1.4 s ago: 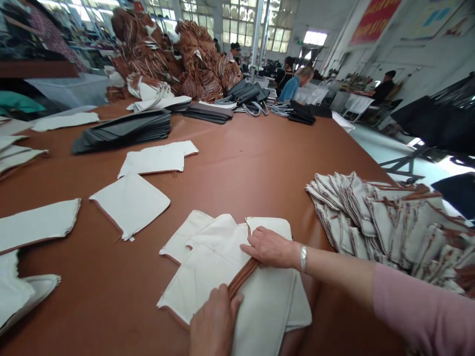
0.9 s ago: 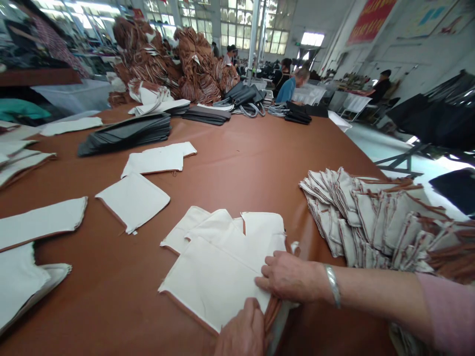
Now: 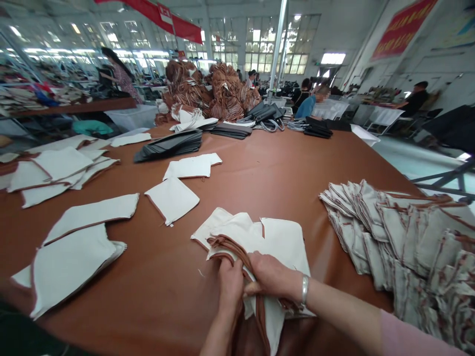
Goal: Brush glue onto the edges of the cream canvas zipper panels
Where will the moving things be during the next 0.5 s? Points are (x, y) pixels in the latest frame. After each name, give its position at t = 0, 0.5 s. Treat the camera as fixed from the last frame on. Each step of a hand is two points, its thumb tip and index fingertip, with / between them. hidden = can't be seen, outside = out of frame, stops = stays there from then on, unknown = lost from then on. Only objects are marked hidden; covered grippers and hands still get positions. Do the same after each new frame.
stack of cream canvas zipper panels: (256, 277) (275, 224)
right hand: (246, 288)/(248, 266) (273, 228)/(272, 226)

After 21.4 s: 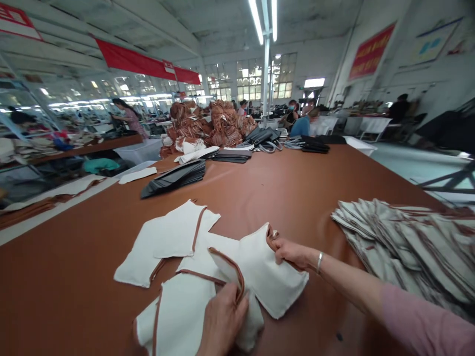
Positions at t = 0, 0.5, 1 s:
bundle of cream panels with brown trim: (271, 269) (298, 309) (232, 261)
left hand: (245, 295)/(238, 301) (293, 299)/(285, 287) (224, 267)/(220, 269)
right hand: (279, 263)/(267, 259) (304, 288)/(299, 294) (229, 259)/(227, 254)

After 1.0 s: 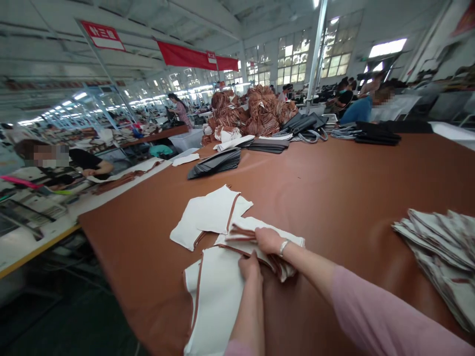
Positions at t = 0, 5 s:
left hand: (254, 249)/(250, 249) (213, 183)/(217, 184)
right hand: (260, 243)/(258, 238) (319, 257)/(318, 247)

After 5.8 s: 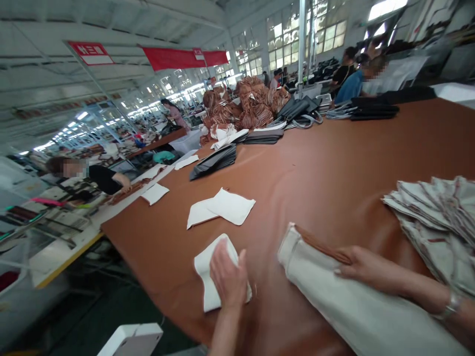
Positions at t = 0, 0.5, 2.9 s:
bundle of cream panels with brown trim: (349, 297) (326, 269) hidden
cream canvas zipper panel: (215, 275) (235, 263) hidden
left hand: (238, 253)/(223, 242) (230, 254)/(228, 253) unknown
right hand: (337, 274)/(329, 268) (316, 247)/(313, 244) unknown

